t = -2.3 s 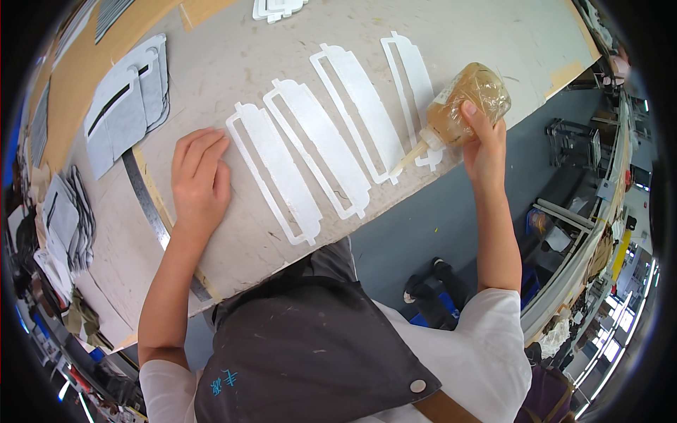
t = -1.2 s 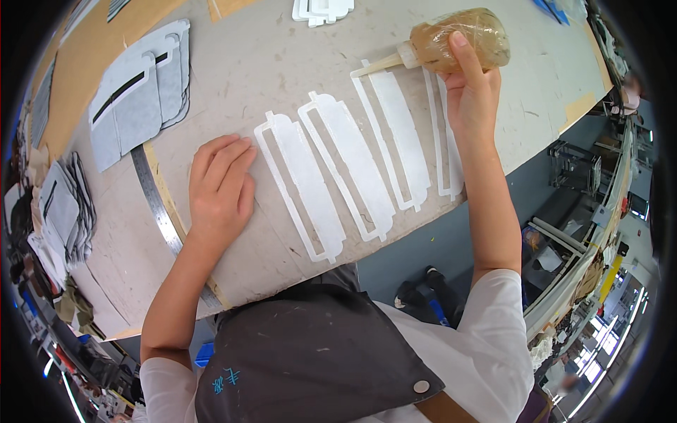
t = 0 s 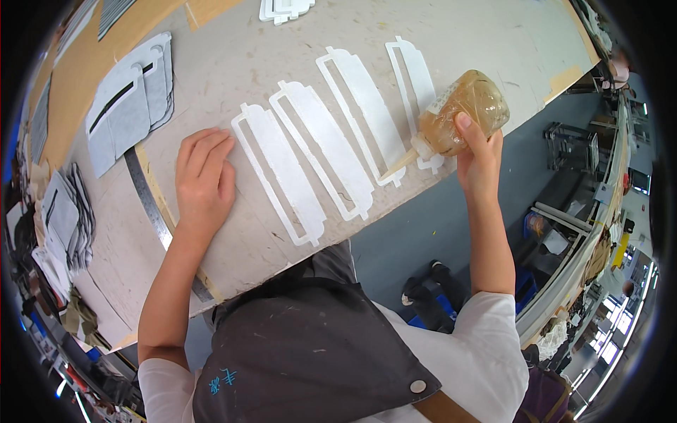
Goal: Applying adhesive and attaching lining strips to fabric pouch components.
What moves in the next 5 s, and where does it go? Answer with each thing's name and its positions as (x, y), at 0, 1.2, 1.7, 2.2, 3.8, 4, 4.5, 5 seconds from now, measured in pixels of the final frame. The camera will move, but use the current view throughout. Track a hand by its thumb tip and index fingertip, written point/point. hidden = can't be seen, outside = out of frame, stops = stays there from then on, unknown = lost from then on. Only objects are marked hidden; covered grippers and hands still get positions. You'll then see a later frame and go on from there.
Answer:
amber glue squeeze bottle: (461, 114) (453, 27) (453, 28) (473, 73) (484, 33) (488, 46) (495, 91) (499, 124)
right hand: (462, 113)/(458, 92) (451, 24)/(456, 12) (446, 23)/(449, 10) (470, 69)/(468, 53) (484, 25)/(484, 17) (487, 38)/(483, 31) (495, 85)/(489, 72) (499, 119)/(494, 100)

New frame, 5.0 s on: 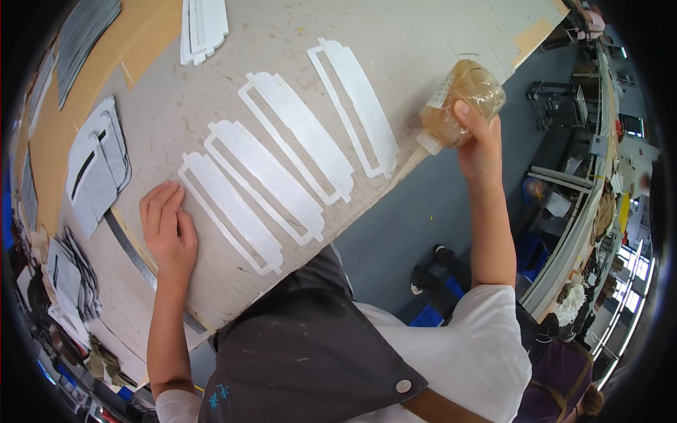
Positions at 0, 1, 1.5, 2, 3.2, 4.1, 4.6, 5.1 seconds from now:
amber glue squeeze bottle: (461, 104) (413, 13) (437, 60) (453, 100) (446, 15) (478, 87) (432, 30) (434, 38)
left hand: (173, 210)/(179, 190) (178, 215)/(185, 194) (176, 212)/(183, 190) (176, 208)/(181, 188) (174, 215)/(182, 193) (177, 208)/(182, 187) (184, 193)/(176, 176) (120, 197)/(103, 187)
right hand: (458, 99)/(452, 77) (410, 7)/outside (433, 53)/(429, 41) (449, 100)/(446, 77) (443, 9)/outside (477, 80)/(474, 64) (420, 33)/(442, 7) (243, 120)/(232, 101)

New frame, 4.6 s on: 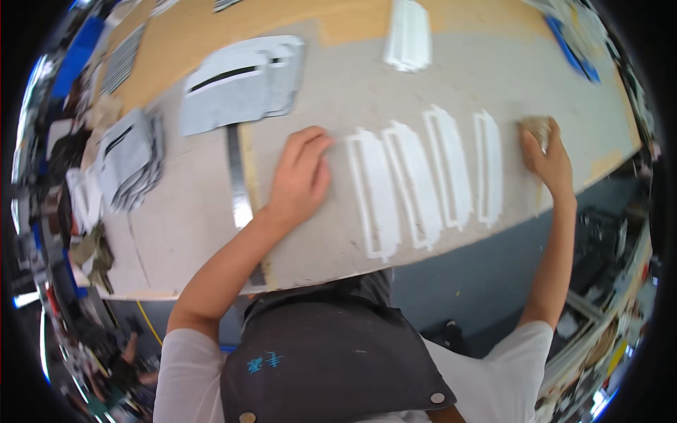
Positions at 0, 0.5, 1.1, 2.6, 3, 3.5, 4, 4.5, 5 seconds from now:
grey slotted fabric pouch panel: (124, 151) (124, 151) (117, 164) (238, 233) (254, 228) (257, 234) (257, 234) (260, 233) (263, 230)
left hand: (316, 160)/(324, 142) (236, 126)/(228, 106) (161, 156)/(152, 144) (203, 208)/(208, 223) (227, 212)/(221, 219) (225, 222)/(215, 227) (226, 216)/(216, 222) (270, 253)/(254, 205) (281, 260)/(261, 203)
right hand: (529, 134)/(548, 119) (414, 135)/(411, 117) (291, 198)/(283, 185) (313, 184)/(330, 208) (288, 226)/(278, 187) (284, 237)/(273, 200) stops

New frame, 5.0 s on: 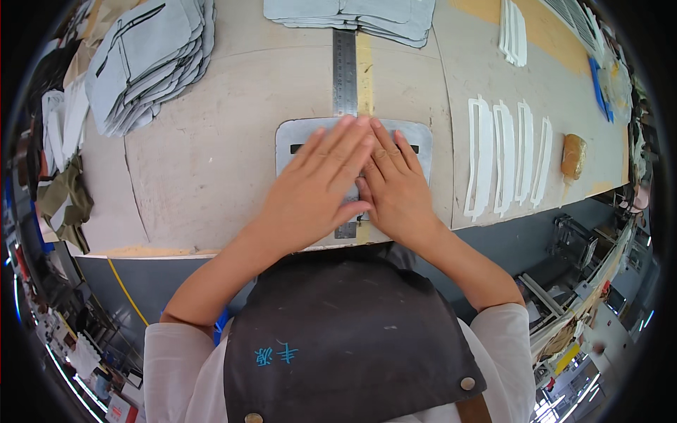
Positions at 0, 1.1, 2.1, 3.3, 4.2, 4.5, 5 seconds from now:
white slotted lining strip: (481, 158) (481, 158) (428, 153) (361, 137) stops
left hand: (358, 206)/(354, 135) (433, 210)/(457, 186) (379, 151)/(376, 141) (286, 141)/(279, 145) (287, 136)/(277, 139) stops
right hand: (361, 180)/(360, 140) (500, 223)/(479, 209) (489, 159)/(507, 135) (430, 140)/(432, 141) (426, 134)/(428, 140) stops

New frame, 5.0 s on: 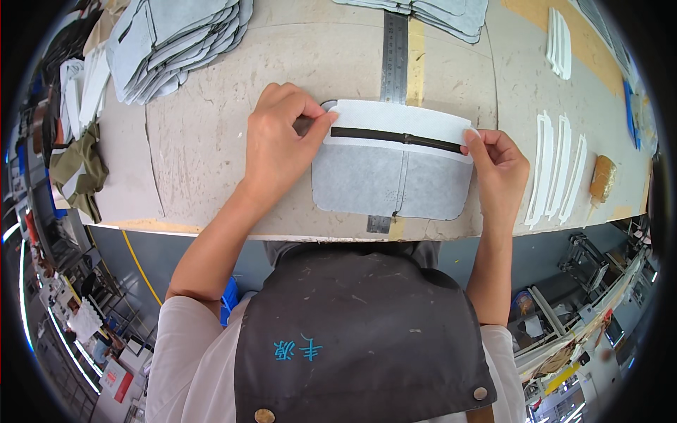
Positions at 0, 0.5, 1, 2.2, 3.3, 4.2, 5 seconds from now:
left hand: (326, 117)/(317, 119) (321, 118)/(312, 119) (318, 115)/(307, 117) (317, 115)/(305, 117) (308, 118)/(297, 117) (302, 163)/(319, 143) (292, 163)/(315, 141)
right hand: (468, 131)/(468, 138) (469, 136)/(472, 140) (465, 138)/(470, 142) (463, 142)/(474, 137) (465, 182)/(465, 157) (471, 178)/(470, 157) (464, 181)/(465, 156)

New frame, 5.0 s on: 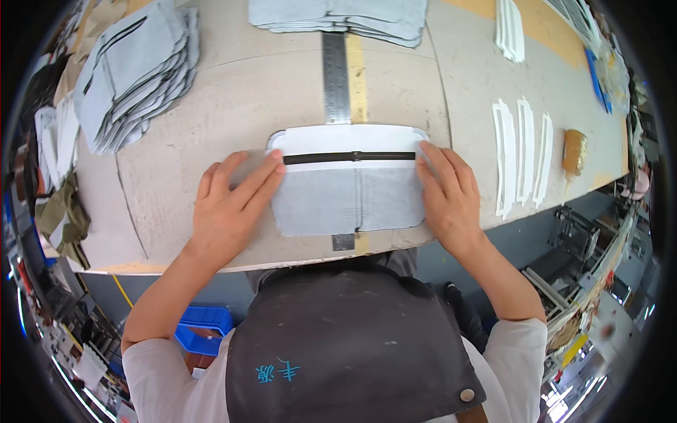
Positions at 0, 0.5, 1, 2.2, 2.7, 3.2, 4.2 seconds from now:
white slotted lining strip: (350, 141) (349, 139) (348, 137) (352, 141) (350, 140) (350, 142) (396, 166)
left hand: (257, 193)/(275, 169) (290, 184)/(301, 169) (377, 177)/(380, 165) (296, 175)/(295, 168) (338, 201)/(354, 178) (279, 196)/(291, 178) (352, 177)/(355, 168)
right hand: (428, 184)/(425, 160) (425, 177)/(424, 158) (414, 179)/(414, 166) (376, 186)/(368, 167) (380, 192)/(368, 170) (422, 191)/(412, 177) (374, 124)/(375, 115)

